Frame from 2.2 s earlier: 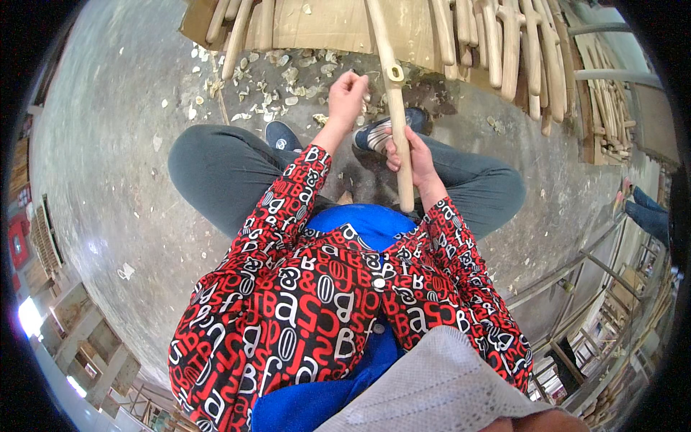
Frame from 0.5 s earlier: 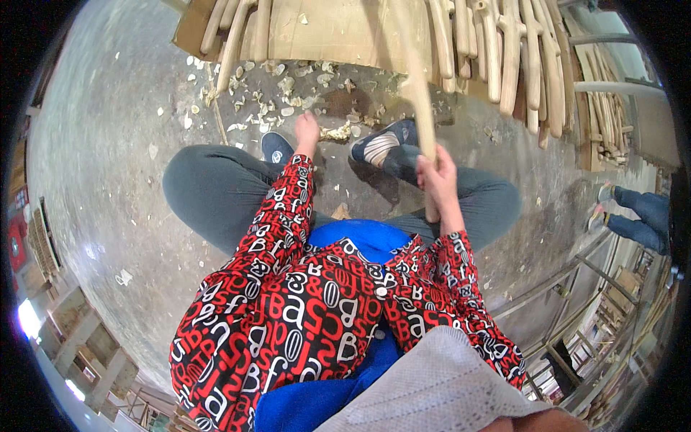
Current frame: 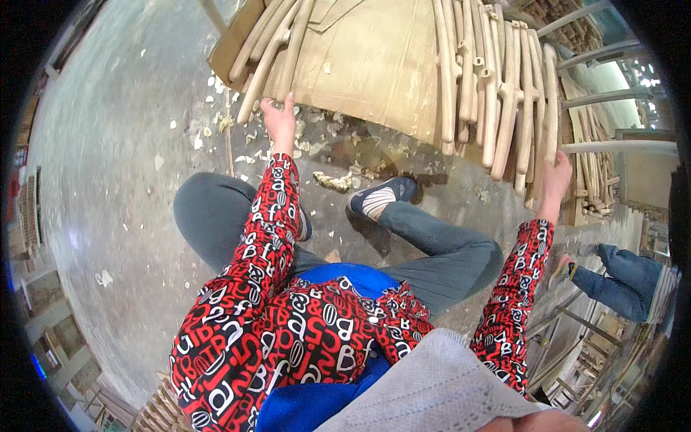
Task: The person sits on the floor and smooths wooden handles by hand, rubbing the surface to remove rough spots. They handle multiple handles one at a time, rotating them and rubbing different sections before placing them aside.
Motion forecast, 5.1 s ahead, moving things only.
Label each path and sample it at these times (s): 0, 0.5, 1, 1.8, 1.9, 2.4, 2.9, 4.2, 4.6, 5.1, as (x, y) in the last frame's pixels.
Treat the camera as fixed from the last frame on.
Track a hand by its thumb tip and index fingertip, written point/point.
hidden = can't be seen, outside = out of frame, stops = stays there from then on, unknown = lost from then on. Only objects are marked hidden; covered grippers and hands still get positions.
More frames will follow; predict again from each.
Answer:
wooden handle: (552, 103) (534, 107) (380, 83) stops
wooden handle: (295, 45) (369, 69) (400, 121) (375, 138) (378, 138) (372, 145) (370, 151) stops
wad of tape scraps: hidden hidden (356, 186) (351, 180) (350, 179) (347, 175) hidden (353, 177) stops
left hand: (286, 96)/(269, 103) (385, 159)/(381, 164) (369, 160)/(370, 167) (363, 138)/(351, 142) (361, 133)/(353, 139) (359, 140)/(360, 146) (358, 148)/(366, 155) stops
right hand: (540, 153)/(555, 144) (499, 158)/(513, 148) (395, 176)/(394, 170) (373, 221)/(389, 184) (374, 221)/(390, 184) (373, 233)/(387, 198) stops

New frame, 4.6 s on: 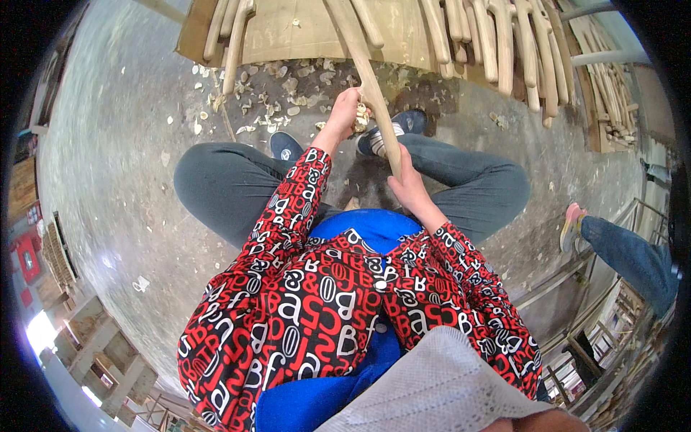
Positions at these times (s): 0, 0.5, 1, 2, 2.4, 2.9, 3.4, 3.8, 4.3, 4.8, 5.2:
left hand: (360, 89)/(370, 92) (358, 90)/(368, 92) (356, 89)/(356, 97) (363, 110)/(364, 113) (351, 101)/(359, 102) (359, 95)/(355, 95) (343, 87)/(347, 91) (361, 96)/(363, 86) (365, 97)/(363, 89) stops
right hand: (392, 177)/(403, 141) (393, 176)/(402, 141) (393, 177)/(404, 142) (386, 178)/(397, 139) (388, 170)/(391, 141) (385, 171)/(397, 140) (379, 175)/(385, 144) stops

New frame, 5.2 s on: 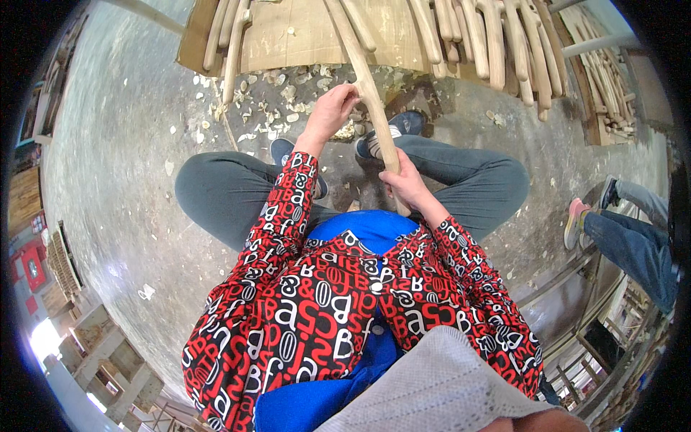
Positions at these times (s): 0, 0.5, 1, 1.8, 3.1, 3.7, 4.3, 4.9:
left hand: (359, 99)/(356, 90) (359, 99)/(353, 93) (355, 99)/(354, 103) (335, 93)/(344, 95) (356, 92)/(355, 97) stops

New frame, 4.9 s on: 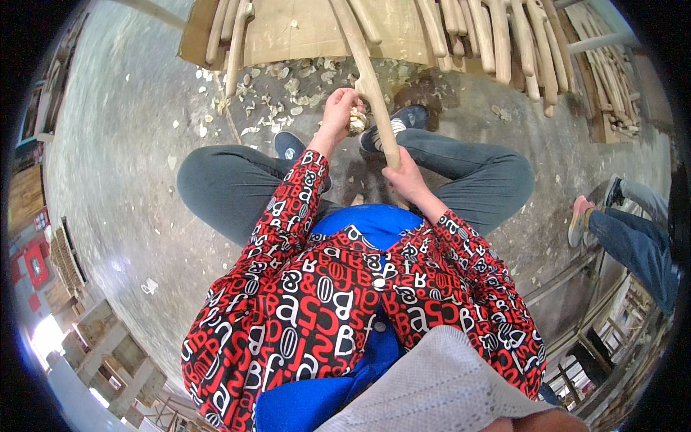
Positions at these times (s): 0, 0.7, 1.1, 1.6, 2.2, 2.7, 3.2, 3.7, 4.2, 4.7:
left hand: (356, 89)/(358, 91) (356, 93)/(354, 96) (352, 84)/(354, 85) (358, 88)/(357, 88) (360, 90)/(355, 89) (343, 84)/(345, 85) (350, 76)/(353, 90) (383, 91)/(378, 80) (368, 53)/(366, 54) (375, 74)/(371, 62)
right hand: (384, 170)/(387, 146) (386, 169)/(392, 146) (386, 168)/(381, 148) (385, 169)/(383, 149) (385, 171)/(385, 151) (389, 169)/(383, 149) (413, 161)/(383, 150) (410, 158)/(379, 153) (411, 149)/(382, 146) (413, 152)/(383, 147)

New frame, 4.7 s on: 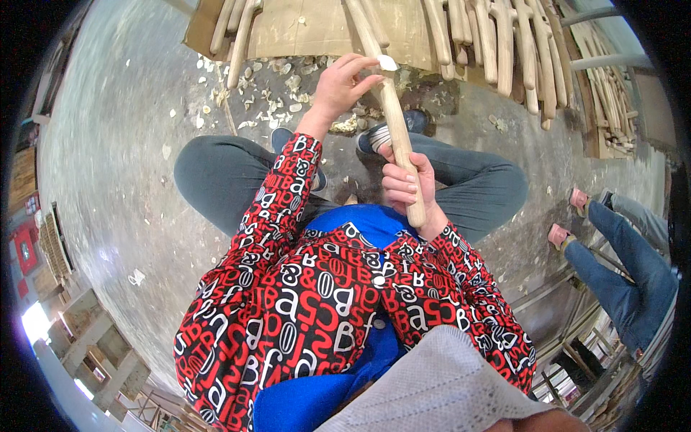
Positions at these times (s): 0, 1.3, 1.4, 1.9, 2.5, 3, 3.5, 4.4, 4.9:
wooden handle: (387, 81) (377, 84) (377, 84) (378, 86) (380, 86) (382, 90) (382, 91) (372, 90) (373, 90)
left hand: (379, 75)/(376, 63) (378, 76)/(376, 73) (378, 76)/(375, 73) (374, 63)/(370, 59) (349, 67)/(358, 70) (373, 75)/(372, 75) (375, 69)/(377, 75) (359, 94)/(357, 96) (360, 96)/(357, 97)
right hand: (412, 154)/(382, 147) (411, 157)/(380, 150) (411, 158)/(380, 150) (415, 159)/(382, 153) (411, 163)/(385, 155) (402, 164)/(385, 157) (400, 165)/(385, 159) (385, 169)/(389, 156) (387, 169)/(395, 155)

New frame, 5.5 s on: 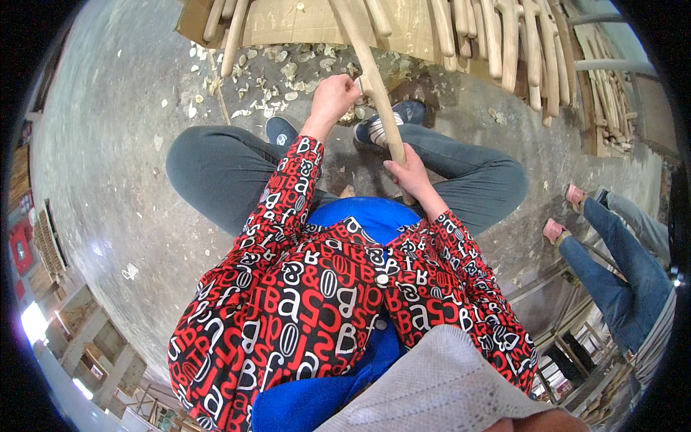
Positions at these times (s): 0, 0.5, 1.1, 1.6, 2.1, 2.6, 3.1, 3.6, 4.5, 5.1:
wooden handle: (379, 15) (379, 15) (379, 15) (379, 15) (379, 15) outside outside outside outside outside
wooden handle: (374, 80) (379, 81) (368, 76) (378, 73) (583, 35) (576, 33) stops
wooden handle: (235, 30) (235, 30) (235, 30) (235, 30) (235, 30) (235, 30) (235, 30) (235, 30) outside (448, 13)
wad of tape scraps: hidden hidden hidden (331, 73) (344, 73) (351, 74) (351, 81) (356, 78) (354, 90) hidden
left hand: (357, 88)/(350, 88) (366, 72)/(367, 72) (352, 68)/(354, 76) (319, 51)/(325, 50) (314, 60)/(334, 64) (342, 62)/(357, 62) (348, 60)/(352, 56) (352, 55)/(357, 51) (352, 53)/(371, 60) (374, 85)/(373, 98)
right hand: (385, 162)/(390, 146) (393, 157)/(383, 149) (385, 154)/(383, 152) (410, 157)/(397, 146) (563, 93)/(573, 84) (394, 18)/(404, 1) (434, 6)/outside (447, 75)/(427, 64) (408, 66)/(386, 75) (417, 102)/(417, 88)

